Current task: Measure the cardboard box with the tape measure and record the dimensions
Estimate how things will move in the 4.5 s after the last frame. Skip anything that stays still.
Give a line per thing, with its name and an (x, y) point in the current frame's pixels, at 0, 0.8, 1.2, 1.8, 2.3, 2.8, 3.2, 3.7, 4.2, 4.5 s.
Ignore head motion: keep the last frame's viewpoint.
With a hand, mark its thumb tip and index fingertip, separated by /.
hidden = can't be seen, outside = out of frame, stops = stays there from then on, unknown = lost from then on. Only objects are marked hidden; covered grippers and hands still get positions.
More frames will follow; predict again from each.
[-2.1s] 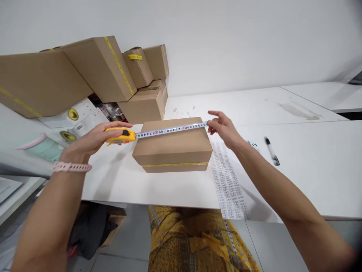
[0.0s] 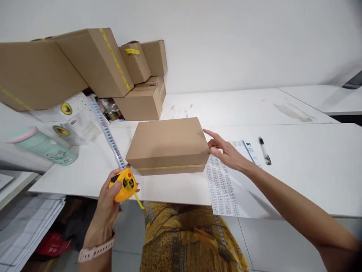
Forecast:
yellow tape measure: (124, 186) (181, 194) (193, 205) (193, 205) (197, 221) (211, 213) (197, 183) (187, 170) stops
cardboard box with yellow tape: (168, 147) (172, 129) (172, 128) (170, 131) (162, 139) (156, 136) stops
black and clear pen: (265, 150) (265, 150) (265, 150) (265, 150) (265, 150) (265, 150) (268, 147) (268, 143) (251, 133) (251, 136)
left hand: (123, 179)/(123, 172) (187, 186)/(184, 174) (200, 198)/(196, 184) (200, 205)/(192, 187) (203, 228)/(194, 199) (207, 225)/(205, 190) (199, 186)/(201, 165) (215, 178)/(215, 162) (242, 172)/(232, 154) (243, 172)/(233, 154)
right hand: (207, 145)/(201, 131) (191, 98)/(190, 106) (189, 104)/(175, 101) (183, 109)/(181, 103) (208, 138)/(199, 129) (263, 167)/(262, 158) (265, 148)/(264, 150) (269, 135)/(264, 132) (241, 127)/(233, 135) (230, 137)/(231, 142)

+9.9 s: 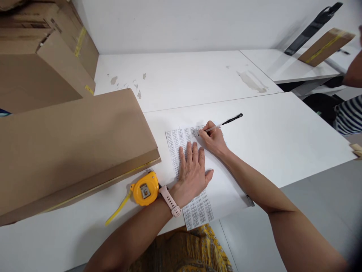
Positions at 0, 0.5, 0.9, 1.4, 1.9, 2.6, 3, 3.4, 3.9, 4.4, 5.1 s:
yellow tape measure: (145, 190) (145, 190) (145, 190) (145, 190) (145, 190) (147, 186) (153, 197) outside outside outside outside
black and clear pen: (221, 125) (222, 125) (223, 124) (222, 124) (235, 124) (217, 153) stops
right hand: (200, 132)/(205, 134) (200, 131)/(206, 133) (201, 131)/(206, 133) (201, 130)/(207, 133) (208, 124)/(211, 127) (230, 123)/(219, 113) (162, 203)/(154, 186) unknown

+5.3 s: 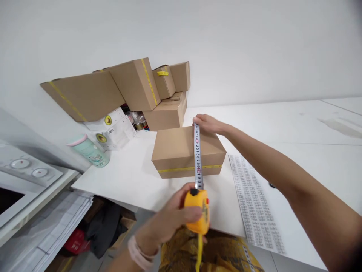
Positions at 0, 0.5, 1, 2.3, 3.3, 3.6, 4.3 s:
yellow tape measure: (197, 211) (204, 199) (176, 202) (210, 227) (213, 239) (214, 251) (228, 246)
cardboard box with yellow tape: (188, 152) (188, 152) (188, 152) (192, 146) (184, 155) (176, 157) (172, 157)
left hand: (198, 201)/(201, 187) (203, 186)/(209, 186) (185, 201)/(173, 182) (219, 237)/(213, 202) (228, 259)/(206, 213) (220, 267)/(209, 220) (227, 262)/(208, 210)
right hand: (194, 116)/(197, 124) (191, 124)/(190, 130) (206, 109)/(203, 117) (213, 121)/(197, 117) (204, 138)/(205, 128) (218, 164)/(209, 157) (257, 229)/(250, 215)

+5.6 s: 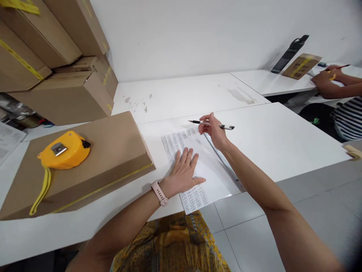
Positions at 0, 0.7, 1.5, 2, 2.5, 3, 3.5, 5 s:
black and clear pen: (212, 124) (209, 135) (206, 134) stops
paper sheet with rows of numbers: (199, 167) (196, 182) stops
left hand: (204, 178)/(197, 154) (201, 169)/(193, 152) stops
right hand: (212, 111)/(201, 122) (188, 138)/(192, 141) stops

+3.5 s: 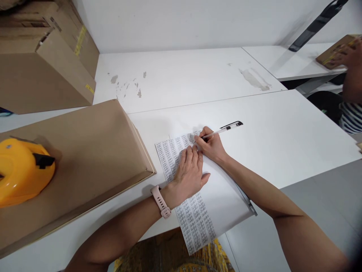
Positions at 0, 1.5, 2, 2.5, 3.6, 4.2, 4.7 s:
yellow tape measure: (22, 172) (22, 172) (22, 172) (22, 172) (22, 172) (22, 172) (48, 210)
black and clear pen: (219, 131) (219, 130) (219, 130) (220, 130) (220, 128) (226, 154) (200, 172)
right hand: (194, 137)/(202, 141) (195, 137)/(202, 140) (195, 137)/(202, 139) (196, 137)/(203, 139) (197, 137)/(204, 139) (207, 140)/(200, 142) (232, 124)/(226, 112)

